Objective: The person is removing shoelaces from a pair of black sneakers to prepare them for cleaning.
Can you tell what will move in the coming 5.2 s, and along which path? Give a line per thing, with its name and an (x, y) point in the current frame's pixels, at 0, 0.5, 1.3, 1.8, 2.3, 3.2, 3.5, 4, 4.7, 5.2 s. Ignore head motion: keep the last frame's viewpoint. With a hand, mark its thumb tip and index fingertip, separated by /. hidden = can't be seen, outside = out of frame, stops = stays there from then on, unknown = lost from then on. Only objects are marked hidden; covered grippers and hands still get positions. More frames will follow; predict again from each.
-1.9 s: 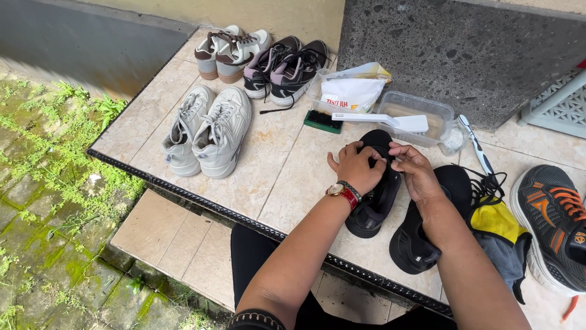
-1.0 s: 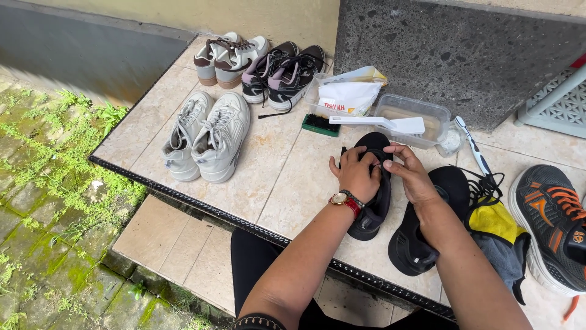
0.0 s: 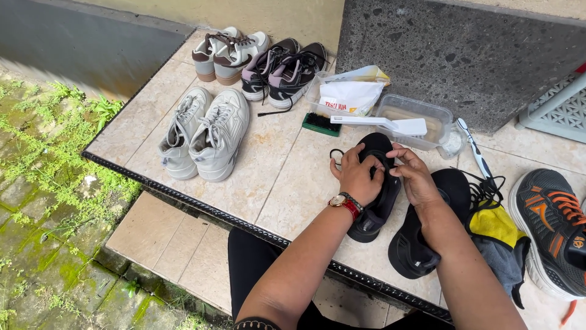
black shoelace: (377, 162) (385, 165) (385, 165) (383, 165) (381, 164) (330, 162) (328, 162) (328, 160) (326, 162) (367, 167)
left hand: (380, 171)/(377, 169) (377, 171)/(373, 170) (380, 173)/(378, 167) (375, 173)/(371, 172) (376, 171)/(374, 170) (406, 178)/(388, 165) (371, 148)/(370, 155) (380, 181)/(376, 156) (349, 177)/(360, 159) (357, 181)/(365, 165)
right hand: (391, 173)/(388, 156) (395, 164)/(397, 158) (394, 164)/(401, 158) (389, 165)/(396, 159) (383, 164)/(389, 154) (381, 169)/(384, 153) (380, 168)/(383, 156) (384, 165)/(386, 153) (397, 177)/(387, 156) (384, 168)/(380, 157)

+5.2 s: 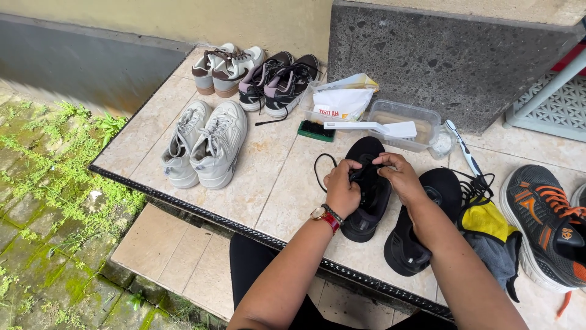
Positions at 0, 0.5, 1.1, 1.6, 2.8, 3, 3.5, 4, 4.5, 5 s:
black shoelace: (362, 170) (368, 166) (371, 165) (371, 165) (380, 158) (378, 158) (383, 158) (371, 163) (374, 158) (371, 164)
left hand: (352, 183)/(359, 168) (359, 183)/(357, 170) (369, 190)/(369, 177) (366, 175)/(364, 161) (360, 170)/(360, 160) (360, 171)/(359, 161) (358, 169)/(357, 158) (360, 164)/(362, 161) (337, 155)/(341, 154) (357, 168)/(365, 159)
right hand: (378, 170)/(374, 160) (380, 168)/(374, 160) (377, 166)/(375, 161) (379, 163)/(376, 163) (402, 157)/(400, 156) (386, 161)/(390, 157) (391, 160)/(394, 158) (379, 166)/(380, 161) (407, 158)/(405, 155) (379, 170)/(380, 159)

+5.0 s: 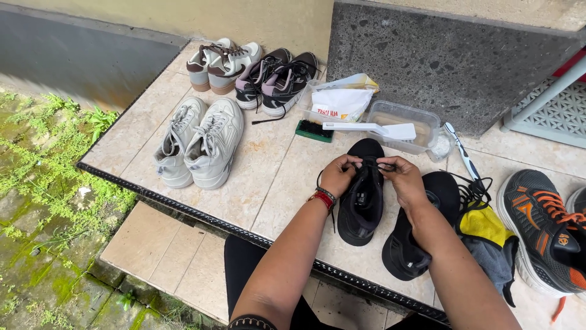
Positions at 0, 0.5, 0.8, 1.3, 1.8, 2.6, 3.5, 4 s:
left hand: (354, 168)/(362, 160) (351, 157)/(348, 151) (358, 158)/(357, 155) (357, 157)/(354, 159) (351, 159)/(344, 164) (357, 164)/(358, 154) (343, 167)/(356, 152) (352, 158)/(354, 157)

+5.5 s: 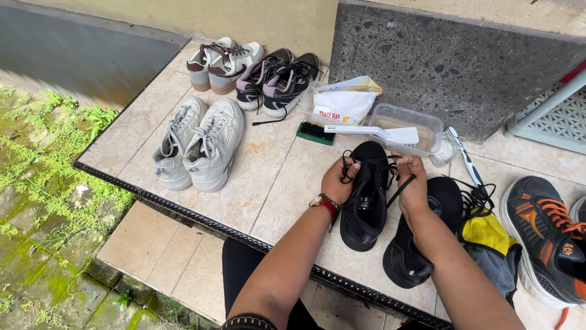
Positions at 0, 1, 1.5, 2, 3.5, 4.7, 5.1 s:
black shoelace: (375, 168) (370, 163) (367, 165) (369, 164) (362, 166) stops
right hand: (400, 159)/(396, 158) (385, 166)/(383, 163) (379, 169)/(381, 166) (388, 164)/(395, 161) (368, 172)/(372, 164) (388, 161)/(388, 161) (387, 161)/(387, 159)

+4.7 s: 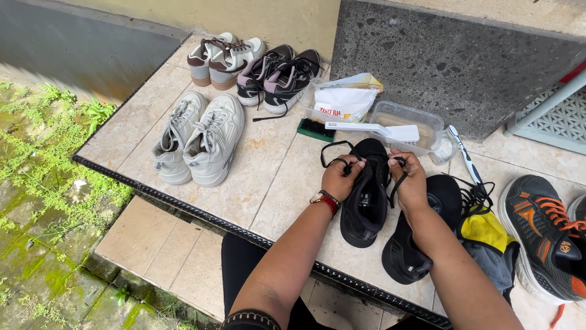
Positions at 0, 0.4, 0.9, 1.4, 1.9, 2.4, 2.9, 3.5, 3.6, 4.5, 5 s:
black shoelace: (364, 161) (365, 161) (364, 160) (365, 159) (368, 159) (387, 172) (382, 183) (375, 182) (375, 181) (397, 176) (392, 204)
left hand: (363, 163)/(361, 163) (362, 163)/(361, 162) (363, 163)/(360, 163) (347, 157)/(351, 160) (354, 158)/(354, 161) (382, 171)/(381, 173) (386, 193)/(381, 192) (390, 202)/(386, 195) (390, 199)/(383, 190) (405, 213)/(388, 178) (385, 198)/(385, 162)
right hand: (389, 158)/(389, 158) (389, 158)/(388, 156) (380, 160)/(386, 156) (393, 157)/(393, 158) (391, 156)/(392, 159) (404, 153)/(402, 159) (386, 151)/(391, 152) (365, 168)/(371, 165) (363, 177)/(369, 164) (405, 166)/(405, 155) (405, 193)/(396, 167)

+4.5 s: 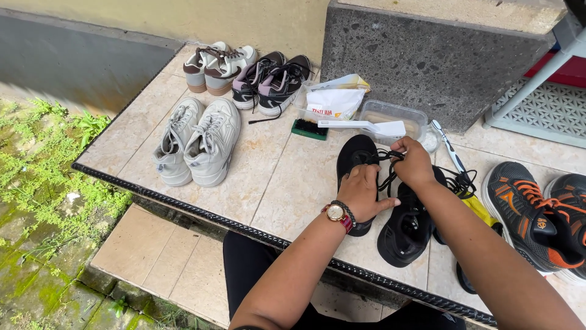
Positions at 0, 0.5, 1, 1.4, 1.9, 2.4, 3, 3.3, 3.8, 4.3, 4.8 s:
black sneaker: (357, 185) (356, 186) (351, 188) (332, 185) (333, 185) (331, 186) (331, 186) (331, 186) (336, 188) stops
black sneaker: (410, 217) (410, 217) (410, 216) (409, 216) (381, 202) stops
black shoelace: (386, 165) (383, 189) (374, 200) (354, 196) (355, 192) (309, 128) (293, 151) (298, 156) (290, 153) stops
left hand: (396, 201)/(379, 170) (377, 188)/(376, 154) (366, 212)/(365, 191) (342, 205)/(343, 189) (341, 192)/(340, 184) (297, 130)/(298, 126) (286, 168)/(289, 150) (291, 163)/(292, 147) (349, 174)/(342, 154) (325, 133)/(320, 119) (356, 145)/(349, 137)
right hand: (394, 159)/(394, 149) (395, 182)/(386, 158) (399, 216)/(412, 194) (418, 215)/(421, 210) (393, 195)/(395, 193) (391, 196)/(393, 195) (390, 197)/(391, 196) (391, 198)/(392, 195) (396, 194)/(397, 193) (391, 196)/(392, 195) (386, 196)/(390, 194)

